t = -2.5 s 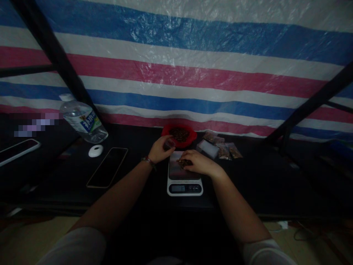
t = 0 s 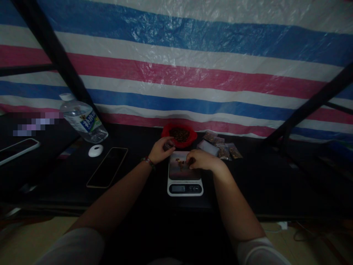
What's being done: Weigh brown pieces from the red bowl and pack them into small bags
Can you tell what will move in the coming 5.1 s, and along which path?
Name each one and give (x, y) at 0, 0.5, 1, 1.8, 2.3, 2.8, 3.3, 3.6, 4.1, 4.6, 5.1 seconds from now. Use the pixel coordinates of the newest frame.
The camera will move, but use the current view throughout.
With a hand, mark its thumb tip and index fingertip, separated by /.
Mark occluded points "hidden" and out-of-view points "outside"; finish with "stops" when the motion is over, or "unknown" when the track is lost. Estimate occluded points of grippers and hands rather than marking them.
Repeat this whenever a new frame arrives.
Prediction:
small clear zip bag: (168, 146) (172, 149) (172, 151) (168, 146) (169, 146) (171, 152) (169, 148) (169, 147) (171, 153) (167, 145) (173, 151)
bunch of brown pieces: (186, 162) (183, 153) (181, 157) (180, 163) (181, 160) (182, 161) (183, 162) (183, 162) hidden hidden hidden
left hand: (174, 148)/(174, 139) (177, 154)/(178, 142) (177, 155)/(178, 145) (175, 149)/(174, 138) (175, 150)/(175, 139) (178, 158)/(179, 147) (175, 152)/(176, 141) (175, 152)/(176, 141) (177, 159)/(179, 148) (173, 149)/(174, 137) (178, 155)/(181, 140)
right hand: (192, 168)/(187, 165) (186, 152)/(181, 151) (176, 149)/(170, 145) (177, 171)/(174, 165) (182, 162)/(177, 163) (176, 151)/(170, 147) (185, 168)/(182, 165) (186, 166)/(181, 167) (175, 152)/(172, 151) (177, 163)/(176, 164) (175, 149)/(174, 149)

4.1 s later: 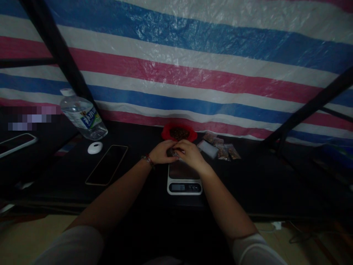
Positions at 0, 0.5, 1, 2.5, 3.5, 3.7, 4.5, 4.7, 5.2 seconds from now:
small clear zip bag: (172, 152) (168, 145) (174, 150) (186, 149) (183, 152) (183, 152) (183, 155) stops
left hand: (178, 158)/(180, 148) (174, 148)/(175, 136) (179, 154)/(182, 139) (179, 147)/(179, 149) (179, 148)/(178, 147) (178, 146)/(177, 146) (180, 149)/(179, 149) stops
right hand: (176, 151)/(173, 150) (178, 163)/(176, 163) (177, 148)/(175, 148) (193, 144)/(191, 146) (188, 147)/(188, 147) (189, 147)/(189, 147) (187, 149)/(187, 149) stops

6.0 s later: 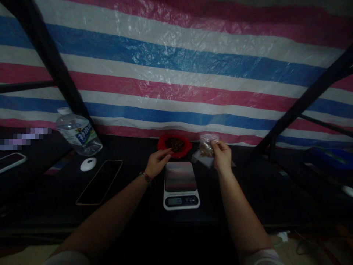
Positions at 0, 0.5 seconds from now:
right hand: (212, 143)/(211, 144) (214, 152)/(214, 148)

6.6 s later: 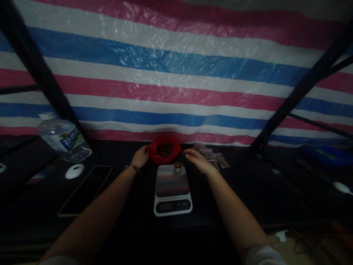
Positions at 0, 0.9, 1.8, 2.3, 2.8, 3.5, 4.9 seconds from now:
bunch of brown pieces: hidden hidden hidden hidden (170, 149) (168, 149) (173, 175)
left hand: (150, 150)/(153, 147) (167, 159)/(165, 155) (165, 152)/(165, 152) (168, 157)/(171, 151) (168, 154)/(169, 152) (167, 153)/(169, 151) (174, 179)/(175, 177)

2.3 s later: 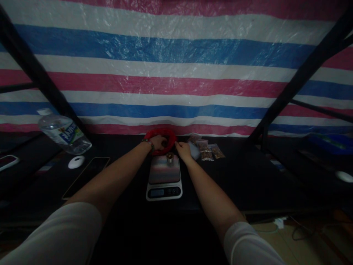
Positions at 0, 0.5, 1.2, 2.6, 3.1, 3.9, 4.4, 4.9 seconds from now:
bunch of brown pieces: hidden (164, 141) (163, 142) (164, 166) (161, 167) (163, 167) (161, 167) (154, 167)
left hand: (163, 149)/(167, 143) (163, 146)/(164, 144) (162, 145)/(164, 143) (165, 169)/(167, 167) (153, 172)/(158, 171) (162, 172)/(166, 171) (161, 164)/(164, 162) (151, 149)/(154, 147)
right hand: (176, 142)/(176, 150) (175, 142)/(176, 150) (176, 142)/(176, 150) (176, 142)/(176, 149) (176, 142)/(176, 149) (177, 142)/(176, 150) (180, 144)/(182, 144) (185, 150)/(185, 151)

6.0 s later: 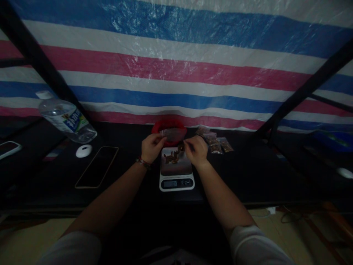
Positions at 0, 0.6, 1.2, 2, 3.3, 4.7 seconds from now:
small clear zip bag: (173, 135) (170, 144) (169, 145) (170, 145) (168, 150) (171, 148)
left hand: (166, 138)/(164, 137) (172, 147)/(174, 147) (172, 148)/(173, 149) (172, 148)/(168, 155) (174, 159)/(175, 138) (175, 158)/(173, 142)
right hand: (184, 142)/(181, 141) (176, 148)/(169, 140) (175, 148)/(168, 143) (178, 147)/(173, 146) (173, 149)/(170, 144) (177, 150)/(176, 138)

